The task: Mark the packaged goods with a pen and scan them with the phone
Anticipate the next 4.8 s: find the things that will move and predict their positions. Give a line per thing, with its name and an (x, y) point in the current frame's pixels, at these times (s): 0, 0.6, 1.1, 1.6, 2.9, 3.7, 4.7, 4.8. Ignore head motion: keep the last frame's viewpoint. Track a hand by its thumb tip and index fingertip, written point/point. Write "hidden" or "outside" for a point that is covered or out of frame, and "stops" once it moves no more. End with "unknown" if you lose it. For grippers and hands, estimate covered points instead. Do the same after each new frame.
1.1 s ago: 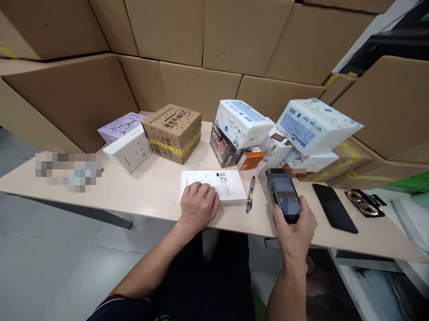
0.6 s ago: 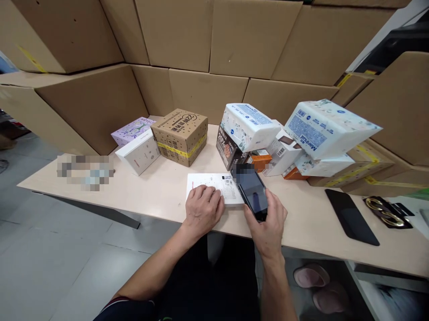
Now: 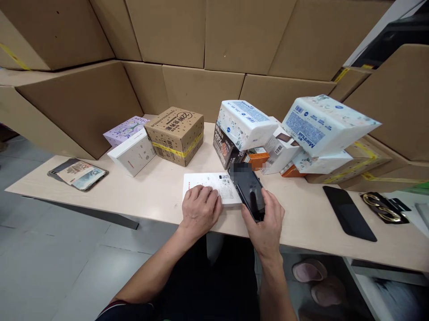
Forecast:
rugged black scanner phone: (249, 190) (232, 191) stops
left hand: (218, 196)/(217, 194) (218, 197)/(217, 188) (218, 196)/(215, 176) (218, 196)/(215, 176) (220, 198)/(216, 180) (220, 199)/(218, 183) stops
right hand: (243, 205)/(261, 189) (229, 208)/(245, 188) (229, 208)/(245, 188) (228, 207)/(246, 188) (228, 208)/(244, 188) stops

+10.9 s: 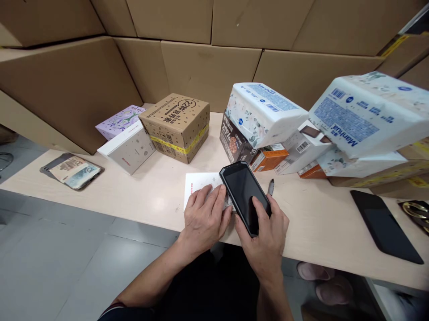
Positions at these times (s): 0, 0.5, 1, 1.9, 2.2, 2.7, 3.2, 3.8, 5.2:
rugged black scanner phone: (245, 195) (244, 194) (243, 194) (318, 211) (309, 209) (308, 209) (263, 205) (257, 202) (321, 216)
flat white box: (208, 180) (208, 180) (208, 180) (208, 180) (208, 180) (208, 180) (220, 193) (218, 192) (225, 192)
left hand: (228, 206)/(226, 187) (228, 206)/(227, 187) (229, 206)/(227, 187) (228, 206)/(228, 187) (228, 205)/(230, 189) (226, 208)/(233, 195) (241, 223)/(243, 200) (241, 222)/(241, 199) (206, 213)/(213, 180)
right hand: (237, 214)/(253, 199) (237, 215)/(254, 199) (238, 215)/(254, 199) (309, 228)/(343, 215) (304, 226)/(332, 213) (303, 226)/(332, 209) (256, 230)/(293, 216) (249, 226)/(284, 211) (314, 230)/(351, 217)

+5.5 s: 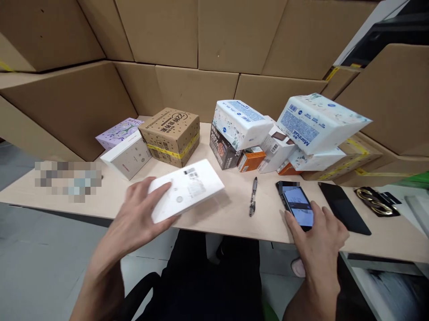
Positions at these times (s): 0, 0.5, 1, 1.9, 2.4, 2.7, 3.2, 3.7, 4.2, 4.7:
flat white box: (184, 189) (131, 175) stops
black and clear pen: (253, 196) (253, 196) (253, 190) (276, 186) (261, 195) (256, 192) (258, 192) (262, 192) (332, 198) (266, 184)
white and blue floral tissue pack: (242, 123) (242, 123) (242, 123) (222, 188) (222, 194) (223, 187) (222, 191) (222, 193) (225, 198) (222, 194)
left hand: (172, 215)/(171, 185) (138, 202)/(133, 182) (182, 193)/(182, 172) (202, 202)/(186, 165) (195, 199)/(197, 181) (201, 201)/(194, 182) (201, 200)/(196, 179) (201, 210)/(198, 193) (214, 215)/(217, 204) (221, 210)/(226, 200)
right hand: (287, 212)/(312, 202) (273, 205)/(280, 193) (242, 196)/(246, 186) (269, 193)/(272, 183) (252, 200)/(247, 192) (246, 197)/(247, 187) (248, 198)/(247, 191) (255, 199)/(250, 191) (332, 220)/(294, 186) (241, 182)/(239, 182)

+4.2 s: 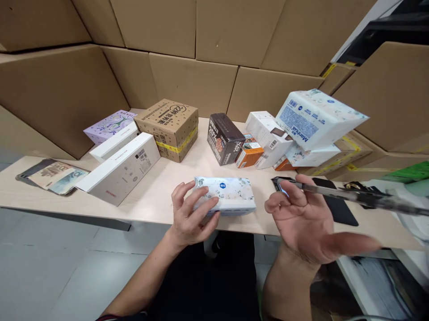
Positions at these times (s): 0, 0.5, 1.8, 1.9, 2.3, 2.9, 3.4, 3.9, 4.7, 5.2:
rugged black scanner phone: (280, 184) (280, 184) (280, 184) (280, 184) (280, 184) (297, 200) (292, 199) (293, 199) (285, 203) (252, 191)
black and clear pen: (339, 193) (269, 180) (287, 189) (303, 199) (256, 196) (246, 194) stops
white and blue floral tissue pack: (225, 194) (222, 191) (224, 191) (225, 191) (218, 180) stops
left hand: (214, 211)/(218, 201) (221, 207)/(226, 197) (220, 206)/(225, 197) (219, 204)/(224, 196) (213, 190)/(214, 180) (206, 202)/(218, 197) (229, 214)/(238, 210) (229, 216)/(236, 211) (230, 216)/(240, 205) (232, 219)/(228, 190)
right hand: (337, 215)/(297, 182) (242, 178)/(240, 178) (259, 180)/(256, 179) (274, 182)/(272, 177) (264, 198)/(252, 180) (276, 206)/(302, 193) (283, 207)/(306, 199) (282, 207)/(304, 199) (277, 210)/(302, 197) (242, 208)/(271, 192)

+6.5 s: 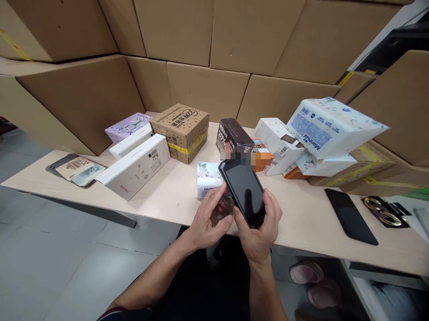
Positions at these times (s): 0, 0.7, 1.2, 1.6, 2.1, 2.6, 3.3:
rugged black scanner phone: (245, 191) (300, 204) (306, 207) (310, 210) (316, 214) stops
black and clear pen: (252, 198) (252, 198) (252, 198) (252, 198) (251, 197) (261, 196) (301, 203)
white and blue floral tissue pack: (211, 178) (211, 178) (215, 183) (159, 170) (161, 165) stops
dark brown printed box: (235, 139) (235, 139) (235, 139) (235, 139) (235, 139) (229, 145) (221, 177)
left hand: (232, 217)/(226, 184) (206, 203)/(205, 183) (201, 197)/(198, 174) (164, 187)/(147, 172) (238, 171)/(241, 151) (238, 155)/(234, 142) (196, 189)/(193, 160)
right hand: (235, 207)/(267, 192) (284, 214)/(322, 207) unknown

